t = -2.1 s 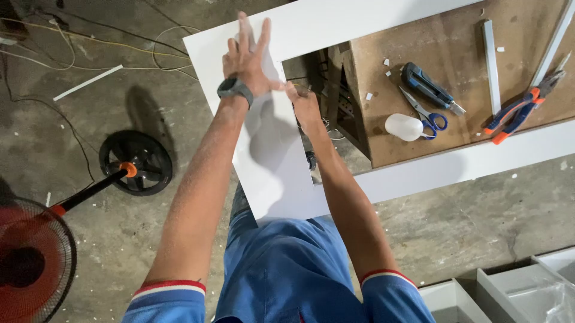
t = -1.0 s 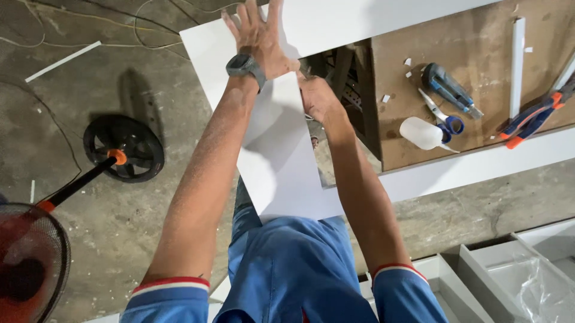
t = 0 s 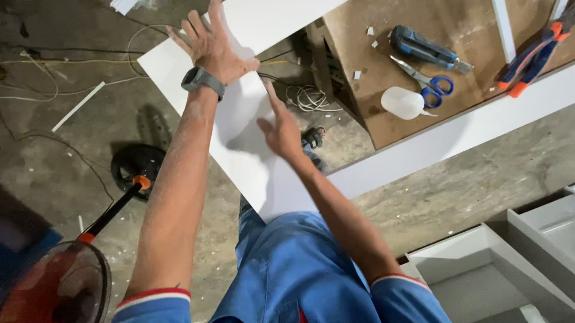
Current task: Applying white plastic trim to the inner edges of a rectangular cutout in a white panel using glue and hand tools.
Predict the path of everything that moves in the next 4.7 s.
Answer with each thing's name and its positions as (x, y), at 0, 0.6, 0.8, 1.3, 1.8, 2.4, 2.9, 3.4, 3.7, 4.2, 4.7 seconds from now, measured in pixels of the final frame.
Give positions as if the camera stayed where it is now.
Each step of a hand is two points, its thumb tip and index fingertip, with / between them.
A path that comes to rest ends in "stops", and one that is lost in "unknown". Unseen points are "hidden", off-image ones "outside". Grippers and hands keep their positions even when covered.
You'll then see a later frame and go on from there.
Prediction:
left hand: (254, 62)/outside (255, 62)/outside (243, 73)/(240, 17) (213, 111)/(254, 67) (190, 126)/(258, 90) (242, 89)/(265, 83) (252, 94)/(266, 82) (277, 159)/(309, 148) (286, 176)/(319, 170) (285, 157)/(290, 146) (224, 122)/(284, 83)
right hand: (259, 119)/(267, 85) (229, 129)/(283, 91) (239, 130)/(280, 99) (245, 130)/(282, 115) (225, 118)/(275, 100) (259, 148)/(284, 147) (271, 159)/(307, 156) (327, 187)/(339, 211) (314, 174)/(337, 206) (316, 175)/(344, 209) (264, 159)/(309, 150)

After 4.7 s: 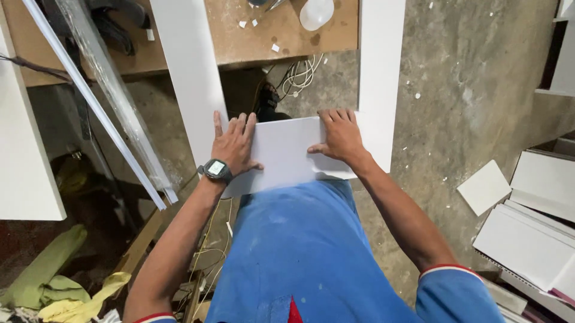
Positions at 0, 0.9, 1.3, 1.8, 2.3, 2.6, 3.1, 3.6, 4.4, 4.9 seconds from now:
left hand: (263, 173)/(252, 114) (269, 173)/(241, 122) (248, 135)/(214, 110) (235, 116)/(166, 110) (232, 123)/(174, 118) (235, 122)/(177, 116) (224, 120)/(165, 115) (234, 124)/(176, 114) (233, 127)/(175, 110) (349, 139)/(333, 115)
right hand: (308, 156)/(322, 112) (312, 153)/(329, 105) (366, 111)/(408, 100) (350, 109)/(412, 90) (355, 110)/(410, 88) (355, 109)/(411, 87) (368, 111)/(394, 94) (360, 110)/(401, 93) (365, 113)/(383, 99) (378, 112)/(382, 99)

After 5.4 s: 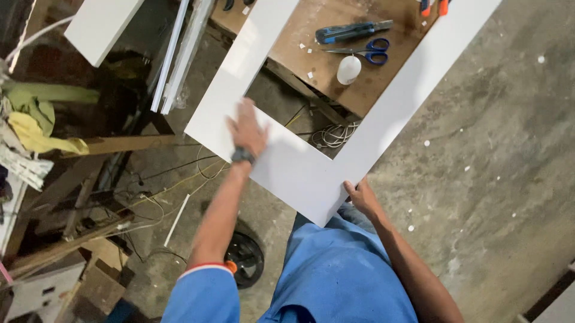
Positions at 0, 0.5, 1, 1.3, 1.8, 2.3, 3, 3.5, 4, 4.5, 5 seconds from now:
left hand: (269, 121)/(250, 97) (272, 127)/(248, 103) (345, 200)/(343, 176) (263, 159)/(227, 153) (252, 119)/(205, 114) (244, 95)/(202, 95) (272, 111)/(237, 117) (268, 111)/(230, 125) (267, 115)/(230, 123) (256, 130)/(224, 140) (235, 96)/(200, 97)
right hand: (346, 182)/(353, 171) (345, 181)/(345, 177) (347, 182)/(346, 180) (362, 182)/(356, 181) (421, 109)/(417, 110) (448, 55)/(442, 59) (444, 55)/(439, 66) (446, 57)/(442, 69) (444, 56)/(441, 72) stops

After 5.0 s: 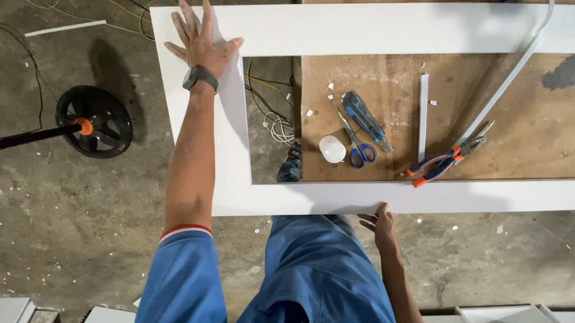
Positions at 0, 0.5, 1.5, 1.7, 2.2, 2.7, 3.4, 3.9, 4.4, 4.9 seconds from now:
left hand: (240, 46)/(207, 2) (245, 70)/(209, 18) (240, 62)/(219, 25) (243, 62)/(225, 29) (249, 64)/(224, 30) (247, 82)/(219, 45) (240, 74)/(212, 27) (245, 69)/(210, 21) (232, 71)/(210, 22) (237, 74)/(205, 20)
right hand: (385, 202)/(372, 205) (386, 203)/(374, 205) (383, 203)/(373, 205) (384, 204)/(375, 206) (385, 203)/(373, 206) (386, 203)/(373, 206) (387, 202)/(375, 205) (386, 201)/(372, 204) (372, 210)/(365, 223) (287, 193)/(291, 178)

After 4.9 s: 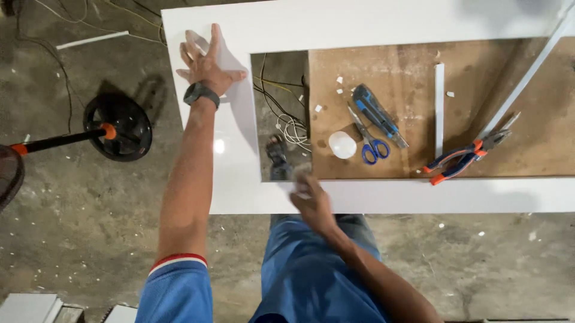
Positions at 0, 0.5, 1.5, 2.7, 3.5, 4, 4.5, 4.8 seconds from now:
left hand: (246, 76)/(215, 25) (239, 68)/outside (245, 64)/(230, 8) unknown
right hand: (295, 195)/(299, 180) (234, 90)/(260, 65) (256, 68)/(257, 66) (249, 76)/(260, 76) (261, 75)/(246, 77) (259, 74)/(245, 83) (260, 80)/(249, 93) (264, 107)/(254, 115)

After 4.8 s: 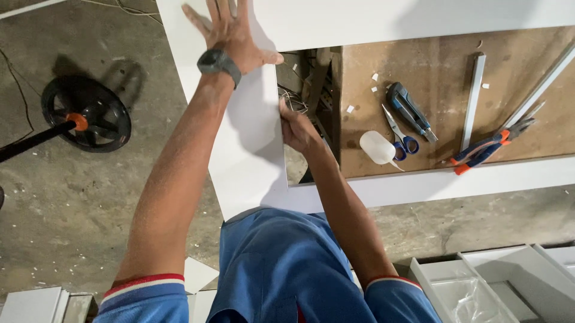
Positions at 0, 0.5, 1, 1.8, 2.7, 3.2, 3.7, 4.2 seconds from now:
small white plastic glue bottle: (377, 147) (377, 147) (379, 146) (318, 111) (299, 105) (326, 114) (550, 169) outside
left hand: (280, 60)/outside (294, 145)/(292, 113) (289, 93)/(277, 54) (290, 136)/(276, 105) (233, 105)/(177, 85) (214, 111)/(202, 103) (196, 101)/(196, 99) (213, 143)/(172, 138)
right hand: (284, 100)/(271, 109) (361, 183)/(385, 169) (359, 147)/(395, 135) (301, 121)/(326, 100) (284, 112)/(307, 99) (311, 120)/(338, 102) (542, 158)/(573, 170) (571, 112)/outside

